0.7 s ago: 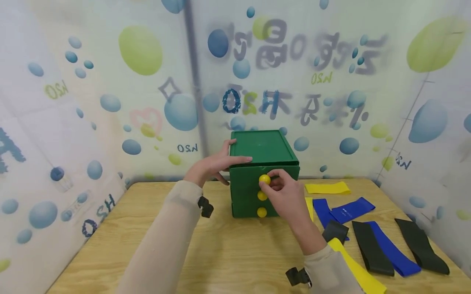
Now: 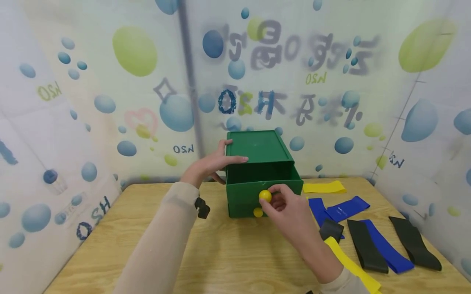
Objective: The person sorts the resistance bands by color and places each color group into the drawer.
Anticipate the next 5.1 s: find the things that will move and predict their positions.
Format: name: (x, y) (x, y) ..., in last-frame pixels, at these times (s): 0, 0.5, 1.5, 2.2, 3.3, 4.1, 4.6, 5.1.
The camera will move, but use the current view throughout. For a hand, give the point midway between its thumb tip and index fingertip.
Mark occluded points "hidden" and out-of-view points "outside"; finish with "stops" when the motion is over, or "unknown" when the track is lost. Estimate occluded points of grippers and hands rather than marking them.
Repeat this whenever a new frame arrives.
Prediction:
yellow resistance band: (353, 268) (353, 268) (353, 268) (353, 268) (353, 268) (342, 262) (341, 248) (330, 224)
right hand: (259, 198) (259, 205) (261, 208) (288, 213) (325, 242) (330, 243) (340, 224) (337, 204)

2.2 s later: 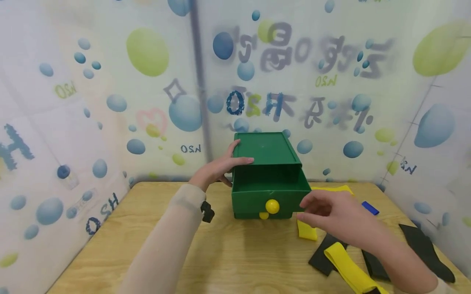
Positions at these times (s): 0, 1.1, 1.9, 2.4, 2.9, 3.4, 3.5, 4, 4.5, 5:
yellow resistance band: (352, 270) (352, 270) (351, 269) (350, 254) (339, 229) (305, 201) (299, 192) (291, 176) (278, 174) (293, 171)
right hand: (295, 216) (332, 247) (336, 247) (348, 230) (345, 208) (309, 178) (303, 170) (288, 147) (281, 156) (294, 151)

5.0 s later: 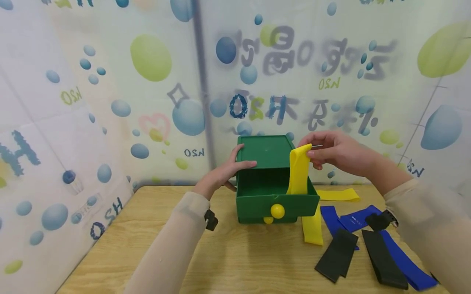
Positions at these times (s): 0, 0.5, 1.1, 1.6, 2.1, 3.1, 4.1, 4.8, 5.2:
yellow resistance band: (298, 174) (277, 182) (258, 187) stops
right hand: (299, 153) (278, 172) (268, 175) (291, 158) (321, 172) (313, 236) (311, 242) (314, 236) (313, 235)

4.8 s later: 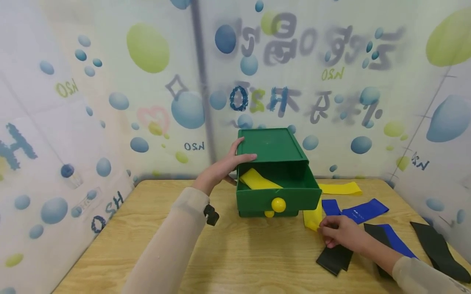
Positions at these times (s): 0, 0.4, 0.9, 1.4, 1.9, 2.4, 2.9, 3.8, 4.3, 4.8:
yellow resistance band: (313, 218) (313, 218) (320, 211) (326, 209) (335, 195) (325, 195) (299, 195) (294, 182) (283, 175) (278, 178)
right hand: (315, 231) (314, 229) (321, 206) (329, 194) (341, 176) (329, 167) (294, 169) (286, 154) (278, 165) (276, 169)

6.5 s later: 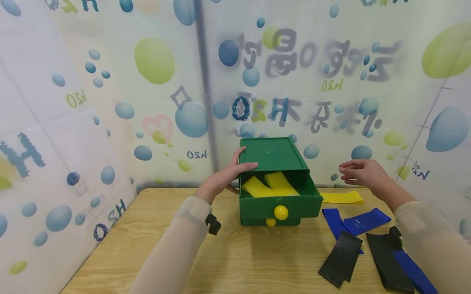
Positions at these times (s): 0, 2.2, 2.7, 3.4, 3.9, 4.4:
yellow resistance band: (341, 198) (341, 198) (341, 195) (341, 194) (345, 170) (333, 163)

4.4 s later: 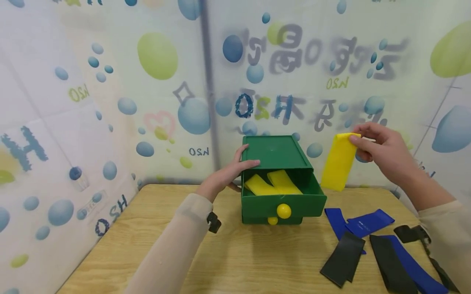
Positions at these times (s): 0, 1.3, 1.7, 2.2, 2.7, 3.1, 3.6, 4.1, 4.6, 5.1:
yellow resistance band: (339, 162) (262, 188) (268, 190) stops
right hand: (346, 138) (259, 183) (261, 179) (283, 169) (294, 181) (293, 196) (282, 212) (276, 213) (275, 210) (274, 204)

